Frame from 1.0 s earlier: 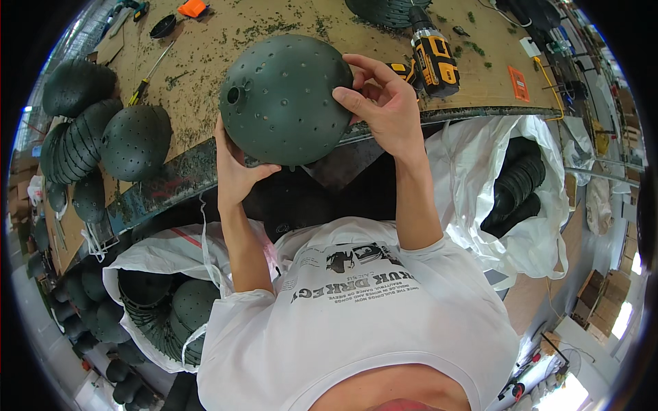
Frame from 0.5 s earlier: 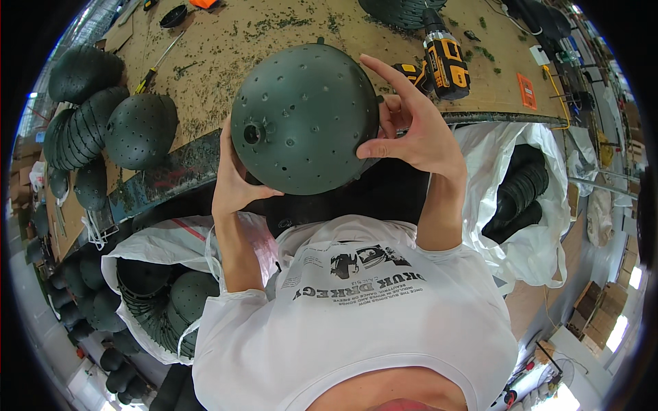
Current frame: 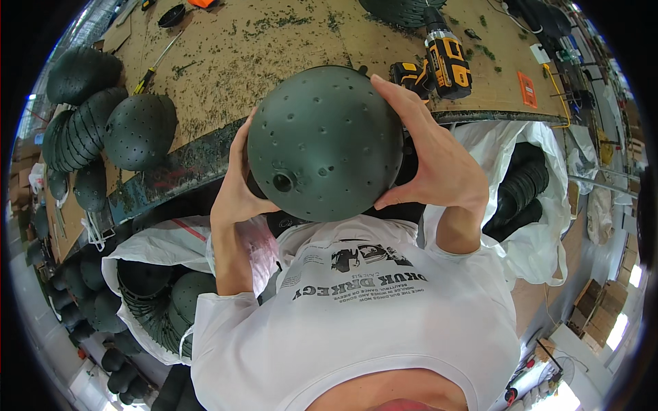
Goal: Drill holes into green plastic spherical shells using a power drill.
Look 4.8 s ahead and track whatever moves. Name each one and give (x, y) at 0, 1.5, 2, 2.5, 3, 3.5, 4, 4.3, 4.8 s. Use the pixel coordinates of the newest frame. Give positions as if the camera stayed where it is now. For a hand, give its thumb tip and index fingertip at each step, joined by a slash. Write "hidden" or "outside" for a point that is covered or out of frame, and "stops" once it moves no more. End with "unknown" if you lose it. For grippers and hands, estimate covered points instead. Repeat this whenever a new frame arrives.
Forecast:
green perforated plastic dome shell: (325, 144) (330, 163) (333, 167) (333, 167) (335, 169) (333, 167) (333, 163) (334, 160) (331, 166)
left hand: (293, 207)/(254, 116) (305, 209)/(287, 124) (301, 197)/(288, 132) (295, 189)/(288, 136) (300, 207)/(286, 129) (303, 225)/(282, 126) (303, 222)/(276, 123) (304, 224)/(277, 124) (300, 230)/(276, 128)
right hand: (380, 195)/(378, 79) (388, 190)/(370, 111) (386, 182)/(370, 119) (385, 176)/(369, 122) (389, 192)/(373, 118) (391, 209)/(380, 113) (387, 201)/(381, 112) (387, 201)/(382, 112) (387, 207)/(377, 113)

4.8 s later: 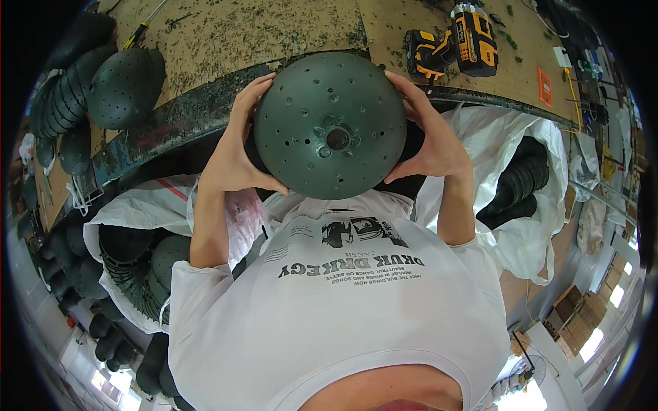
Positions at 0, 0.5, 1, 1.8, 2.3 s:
green perforated plastic dome shell: (330, 126) (330, 111) (317, 87) outside outside
left hand: (289, 195)/(270, 79) (286, 177)/(254, 70) (257, 144)/(267, 100) (236, 132)/(237, 123) (228, 130)/(230, 121)
right hand: (388, 178)/(389, 74) (382, 170)/(395, 71) (370, 148)/(388, 45) outside outside

